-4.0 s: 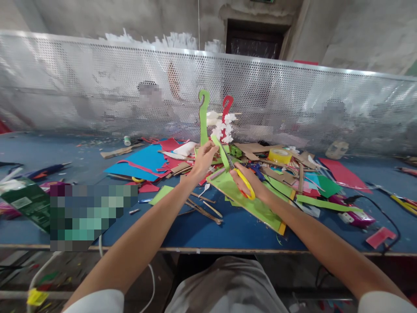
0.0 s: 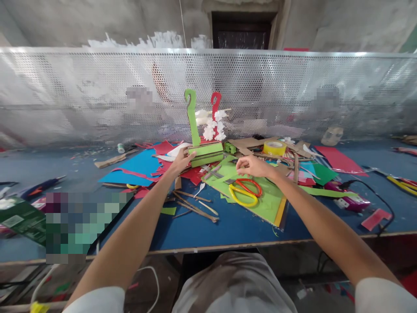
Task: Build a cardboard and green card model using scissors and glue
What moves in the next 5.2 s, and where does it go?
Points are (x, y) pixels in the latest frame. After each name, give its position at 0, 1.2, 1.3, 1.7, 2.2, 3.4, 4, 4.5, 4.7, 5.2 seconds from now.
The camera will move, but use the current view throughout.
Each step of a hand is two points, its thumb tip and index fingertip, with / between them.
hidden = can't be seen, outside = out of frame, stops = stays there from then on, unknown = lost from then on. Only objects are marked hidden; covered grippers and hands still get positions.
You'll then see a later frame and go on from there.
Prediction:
green hook-shaped cardboard model: (197, 137) (198, 135) (198, 136) (199, 135) (224, 142) (229, 145) (228, 144) stops
blue hot glue gun: hidden (251, 162) (251, 162) (261, 142) (247, 151) (244, 158) (242, 157) (245, 155) stops
left hand: (197, 152)/(191, 148) (201, 158)/(193, 145) (200, 156)/(192, 145) (202, 157)/(194, 144) (221, 165)/(216, 149) (225, 169)/(221, 150) (224, 167)/(219, 148) (222, 166)/(216, 148) stops
right hand: (237, 173)/(239, 172) (247, 169)/(257, 171) (248, 167)/(257, 171) (251, 152)/(256, 152) (248, 164)/(248, 162) (237, 161)/(241, 163) (237, 161)/(242, 162) (240, 159)/(246, 160) stops

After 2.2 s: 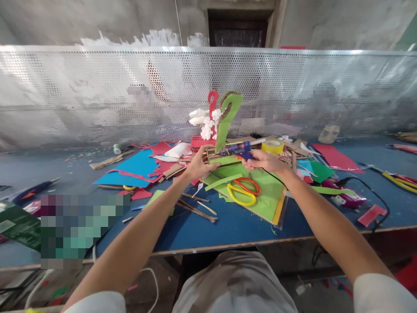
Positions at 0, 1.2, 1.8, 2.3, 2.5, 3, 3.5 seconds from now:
right hand: (246, 163)/(246, 161) (235, 161)/(240, 162) (235, 160)/(240, 161) (238, 158)/(244, 159) (235, 159)/(241, 160) (236, 157)/(243, 159) (244, 153)/(252, 155)

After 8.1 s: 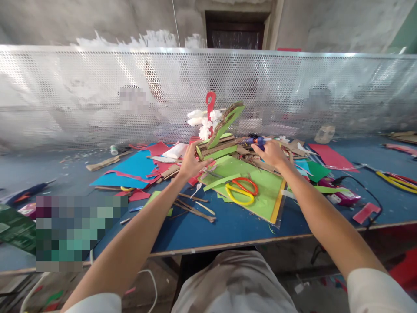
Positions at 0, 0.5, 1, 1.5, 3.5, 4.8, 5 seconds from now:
green hook-shaped cardboard model: hidden hidden hidden (204, 134) (227, 144) stops
blue hot glue gun: (259, 143) (256, 144) (251, 145) (250, 156) hidden hidden hidden
narrow green card strip: (221, 181) (221, 181) (221, 181) (221, 181) (224, 155) stops
right hand: (251, 145)/(253, 148) (249, 146)/(252, 150) (244, 147)/(249, 155) (243, 164)/(251, 163) (230, 157)/(227, 157) stops

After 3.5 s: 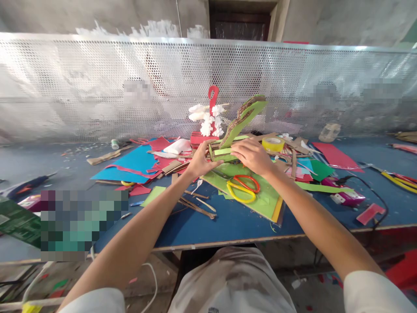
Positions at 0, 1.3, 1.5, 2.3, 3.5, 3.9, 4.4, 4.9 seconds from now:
green hook-shaped cardboard model: (229, 140) (231, 140) (231, 140) (233, 143) (218, 130) (222, 133) (223, 134) (228, 139)
narrow green card strip: (226, 151) (226, 153) (226, 152) (226, 155) (216, 159) (223, 163) (218, 162) (226, 152)
right hand: (233, 153)/(229, 153) (234, 153)/(227, 153) (234, 152)/(227, 153) (234, 151)/(228, 154) (226, 165)/(217, 159) (226, 161)/(224, 158) (222, 164)/(216, 165) (237, 154)/(227, 153)

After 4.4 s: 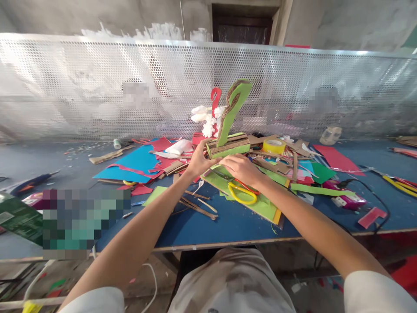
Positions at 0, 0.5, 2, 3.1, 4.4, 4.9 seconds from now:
green hook-shaped cardboard model: (225, 136) (230, 140) (231, 144) (232, 144) (227, 148) (228, 147)
narrow green card strip: (220, 163) (228, 153) (231, 157) (230, 158) hidden hidden
left hand: (221, 159)/(214, 141) (227, 164)/(220, 144) (228, 170)/(224, 148) (228, 170)/(224, 148) (218, 162)/(212, 139) (211, 153)/(211, 138)
right hand: (224, 165)/(218, 166) (239, 155)/(229, 154) (240, 157)/(230, 158) (229, 169)/(219, 158) (244, 146)/(245, 130) (244, 146)/(246, 131)

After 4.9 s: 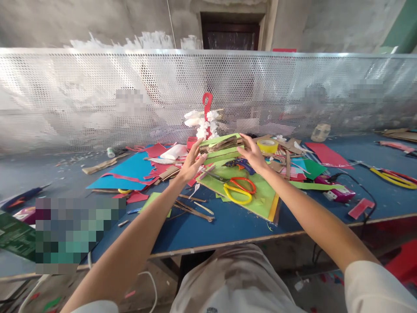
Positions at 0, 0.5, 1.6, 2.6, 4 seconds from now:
left hand: (205, 157)/(204, 141) (205, 156)/(206, 144) (206, 157)/(204, 140) (210, 164)/(203, 140) (210, 160)/(197, 131)
right hand: (236, 148)/(238, 133) (239, 147)/(237, 133) (234, 150)/(238, 134) (238, 147)/(237, 134) (234, 150)/(226, 142)

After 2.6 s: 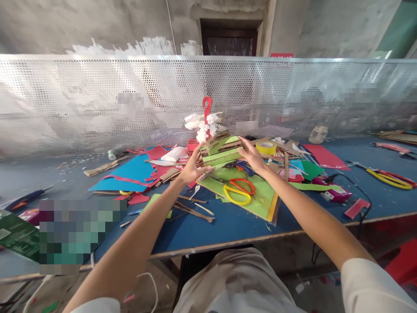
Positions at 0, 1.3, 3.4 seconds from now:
left hand: (210, 165)/(204, 142) (210, 161)/(198, 133) unknown
right hand: (237, 149)/(236, 136) (233, 151)/(226, 144) (223, 185)/(220, 181)

